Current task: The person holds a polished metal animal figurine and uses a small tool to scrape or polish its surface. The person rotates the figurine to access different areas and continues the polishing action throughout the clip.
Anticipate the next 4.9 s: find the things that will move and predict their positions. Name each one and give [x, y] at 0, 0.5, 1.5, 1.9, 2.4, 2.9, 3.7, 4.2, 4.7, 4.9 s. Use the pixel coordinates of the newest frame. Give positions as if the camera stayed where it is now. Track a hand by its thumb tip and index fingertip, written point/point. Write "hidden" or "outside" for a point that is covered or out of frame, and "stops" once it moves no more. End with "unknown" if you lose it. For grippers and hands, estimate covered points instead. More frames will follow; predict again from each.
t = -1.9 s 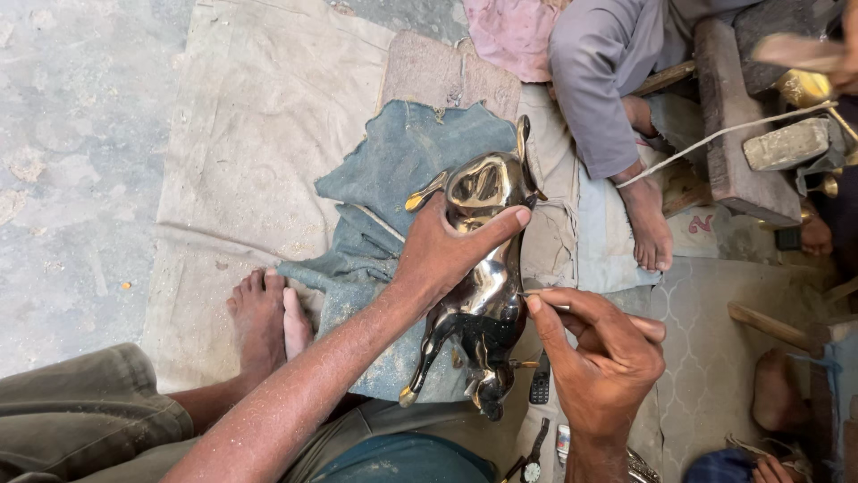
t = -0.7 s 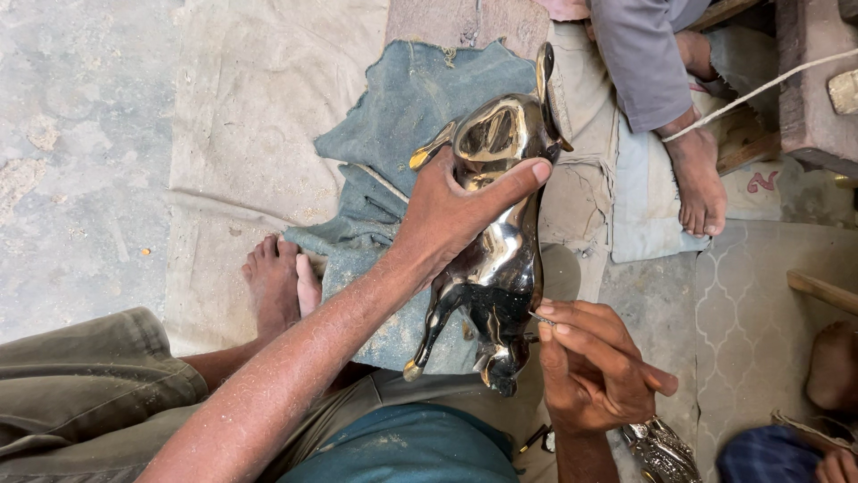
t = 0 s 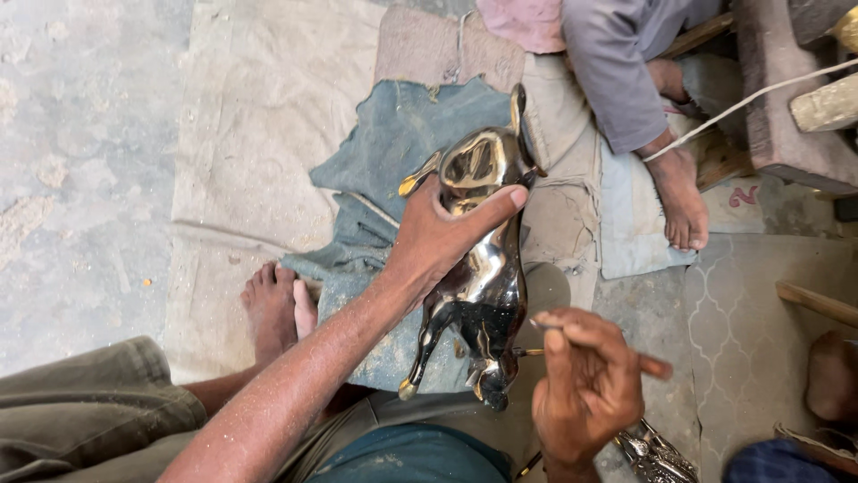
polished metal bull figurine: [480, 260] [496, 261] [508, 261] [504, 258] [476, 260] [452, 264] [449, 264] [448, 264] [431, 259] [439, 254]
small wooden-handled scraper: [601, 346] [604, 288] [605, 349] [590, 375] [568, 368] [541, 282] [527, 287] [532, 289] [504, 289] [503, 290]
left hand: [515, 201]/[486, 189] [531, 202]/[504, 186] [539, 202]/[509, 181] [535, 203]/[509, 190] [519, 220]/[494, 202] [484, 221]/[473, 179] [478, 221]/[468, 187] [479, 223]/[469, 186] [427, 206]/[449, 191] [441, 202]/[459, 196]
right hand: [553, 329]/[570, 325] [553, 271]/[572, 257] [555, 325]/[571, 322] [542, 351]/[560, 355] [531, 353]/[546, 354] [494, 284]/[511, 272] [473, 294]/[487, 279] [478, 295]/[493, 280] [453, 295]/[468, 280] [450, 292]/[463, 277]

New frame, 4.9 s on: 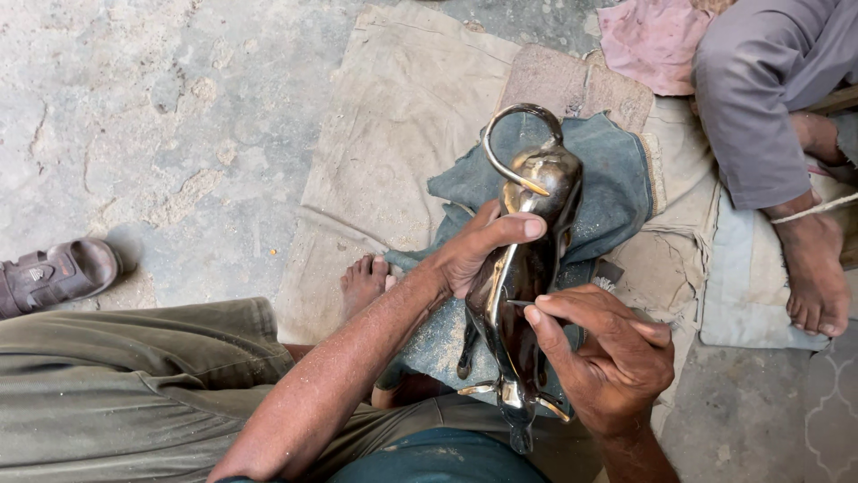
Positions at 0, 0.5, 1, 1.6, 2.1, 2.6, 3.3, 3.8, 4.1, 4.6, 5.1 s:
polished metal bull figurine: [523, 274] [529, 272] [528, 270] [525, 271] [524, 272] [526, 274] [540, 280] [544, 281] [542, 280] [535, 278] [532, 277]
small wooden-handled scraper: [587, 318] [595, 314] [597, 330] [596, 346] [597, 356] [599, 364] [616, 308] [622, 306] [628, 338] [604, 317] [604, 320]
left hand: [536, 224]/[553, 222] [546, 222]/[558, 225] [540, 220]/[556, 217] [540, 221]/[557, 213] [540, 224]/[559, 214] [539, 228]/[557, 223] [558, 229]/[570, 223] [563, 232]/[577, 220] [560, 232]/[574, 218] [547, 226]/[564, 214] [545, 228]/[562, 211]
right hand: [532, 310]/[549, 297] [540, 307]/[558, 295] [538, 332]/[556, 314] [541, 350]/[554, 338] [542, 360]/[554, 349] [549, 374]/[559, 366] [551, 303]/[568, 284] [558, 301]/[573, 285] [563, 322]/[584, 309] [557, 310]/[572, 298] [552, 314]/[570, 302]

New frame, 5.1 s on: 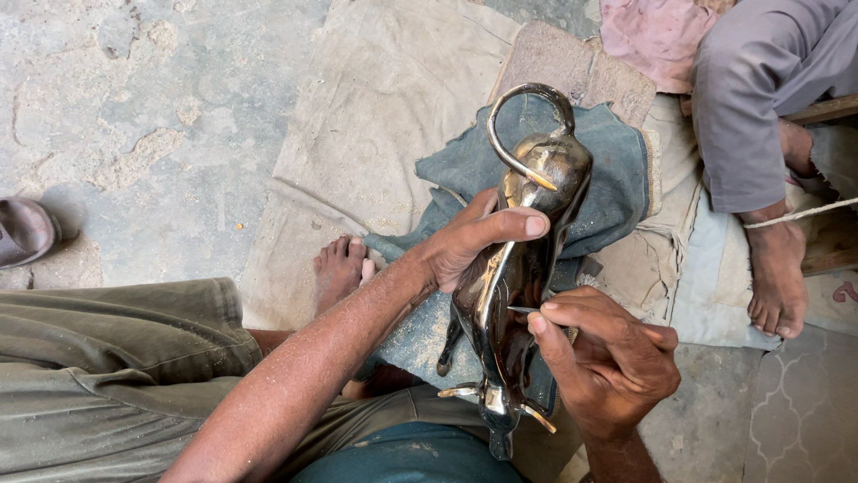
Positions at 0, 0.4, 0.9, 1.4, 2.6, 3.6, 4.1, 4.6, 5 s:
polished metal bull figurine: [516, 272] [514, 271] [510, 268] [510, 268] [534, 262] [448, 297] [457, 300] [460, 300] [471, 300]
small wooden-handled scraper: [590, 323] [590, 330] [590, 346] [589, 358] [634, 389] [569, 401] [579, 408] [583, 415] [594, 410]
left hand: [535, 223]/[551, 205] [534, 220]/[549, 206] [532, 218]/[549, 215] [533, 219]/[549, 207] [563, 280]/[542, 218] [473, 314]/[446, 279] [485, 318]/[461, 289] [491, 322]/[460, 280] [504, 327]/[475, 285]
right hand: [537, 314]/[557, 303] [532, 327]/[552, 314] [532, 341]/[547, 334] [530, 354]/[543, 350] [597, 375]/[618, 373] [521, 365]/[549, 360] [527, 369]/[551, 365] [534, 379]/[559, 375] [541, 365]/[565, 365]

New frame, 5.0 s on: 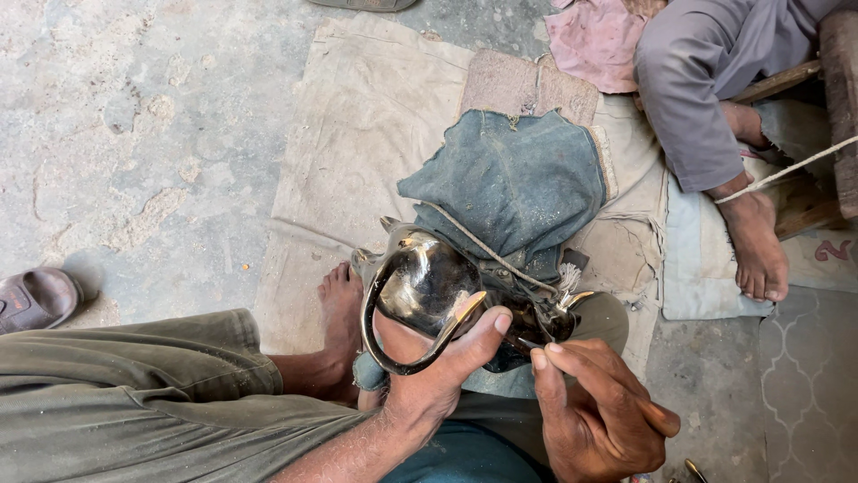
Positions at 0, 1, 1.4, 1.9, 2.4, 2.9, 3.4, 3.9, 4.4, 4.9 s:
polished metal bull figurine: [466, 298] [469, 295] [475, 294] [460, 285] [427, 280] [547, 263] [506, 333] [498, 310] [497, 314] [489, 339]
small wooden-handled scraper: [593, 380] [599, 384] [601, 384] [643, 362] [604, 359] [719, 286] [629, 288] [559, 191] [600, 319] [567, 327]
left hand: [500, 318]/[469, 285] [507, 316]/[480, 288] [513, 314]/[490, 286] [469, 276]/[429, 239] [348, 239]/[365, 235] [547, 348]/[606, 353] [509, 313]/[504, 266] [477, 281]/[500, 212] [434, 251]/[426, 236] [454, 294]/[444, 252]
right hand: [539, 348]/[559, 342] [542, 356]/[559, 351] [544, 358]/[562, 351] [612, 350]/[624, 343] [604, 348]/[630, 350] [664, 251]/[701, 297] [597, 320]/[606, 327] [515, 189]/[524, 199] [560, 321]/[565, 301] [511, 322]/[528, 299]

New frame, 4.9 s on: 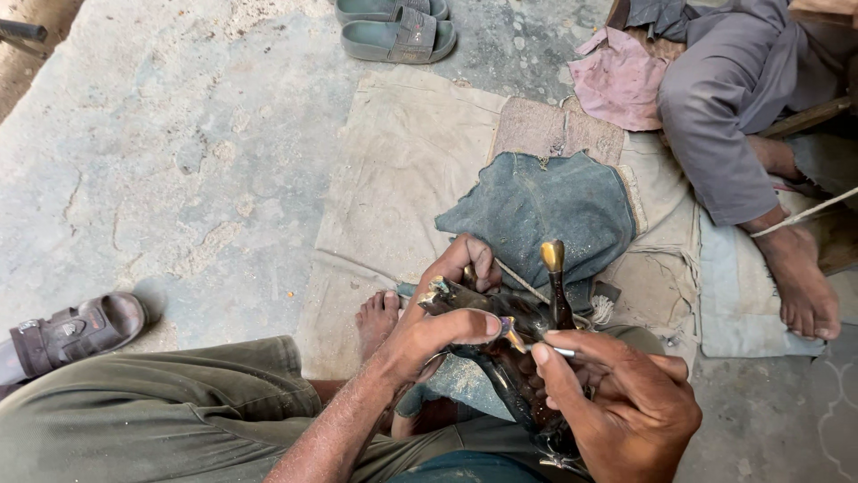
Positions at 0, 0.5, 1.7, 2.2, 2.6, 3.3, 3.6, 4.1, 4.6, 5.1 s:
polished metal bull figurine: [523, 368] [547, 371] [551, 361] [553, 365] [551, 367] [558, 363] [566, 350] [548, 350] [543, 313] [524, 278]
small wooden-handled scraper: [601, 358] [635, 365] [650, 396] [654, 374] [651, 368] [660, 392] [679, 353] [662, 326] [601, 377] [553, 301]
left hand: [489, 322]/[479, 282] [528, 329]/[501, 283] [547, 318]/[518, 271] [534, 319]/[507, 272] [534, 325]/[508, 276] [543, 314]/[513, 273] [546, 308]/[533, 269] [507, 364]/[523, 320] [486, 313]/[478, 309] [438, 250]/[451, 271]
right hand: [545, 352]/[561, 330] [578, 349]/[597, 329] [586, 382]/[598, 362] [592, 356]/[613, 340] [590, 348]/[609, 333] [595, 386]/[614, 369] [662, 336]/[664, 336] [623, 313]/[633, 310] [554, 358]/[575, 352] [511, 289]/[524, 283]

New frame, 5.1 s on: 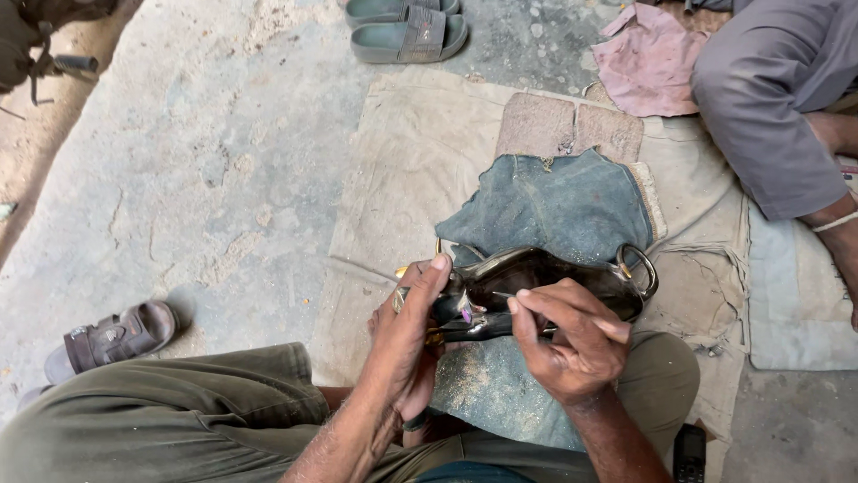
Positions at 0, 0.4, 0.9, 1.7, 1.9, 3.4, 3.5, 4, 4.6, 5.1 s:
polished metal bull figurine: [528, 287] [535, 286] [538, 286] [539, 285] [538, 286] [536, 285] [530, 284] [514, 283] [527, 305] [519, 295]
small wooden-handled scraper: [558, 313] [552, 313] [557, 315] [554, 330] [551, 333] [551, 332] [581, 338] [656, 281] [713, 330] [671, 289]
left hand: [437, 260]/[453, 280] [444, 267]/[448, 283] [447, 270]/[453, 284] [447, 270]/[455, 279] [447, 269]/[451, 283] [443, 271]/[449, 281] [442, 266]/[449, 281] [404, 250]/[420, 265] [405, 268]/[430, 290] [412, 277]/[424, 281]
right hand: [514, 299]/[525, 294] [508, 297]/[516, 288] [512, 298]/[520, 288] [505, 314]/[514, 309] [503, 319]/[514, 315] [508, 322]/[518, 316] [534, 325]/[539, 323] [631, 266]/[661, 268] [689, 299]/[715, 312] [645, 265]/[666, 278]

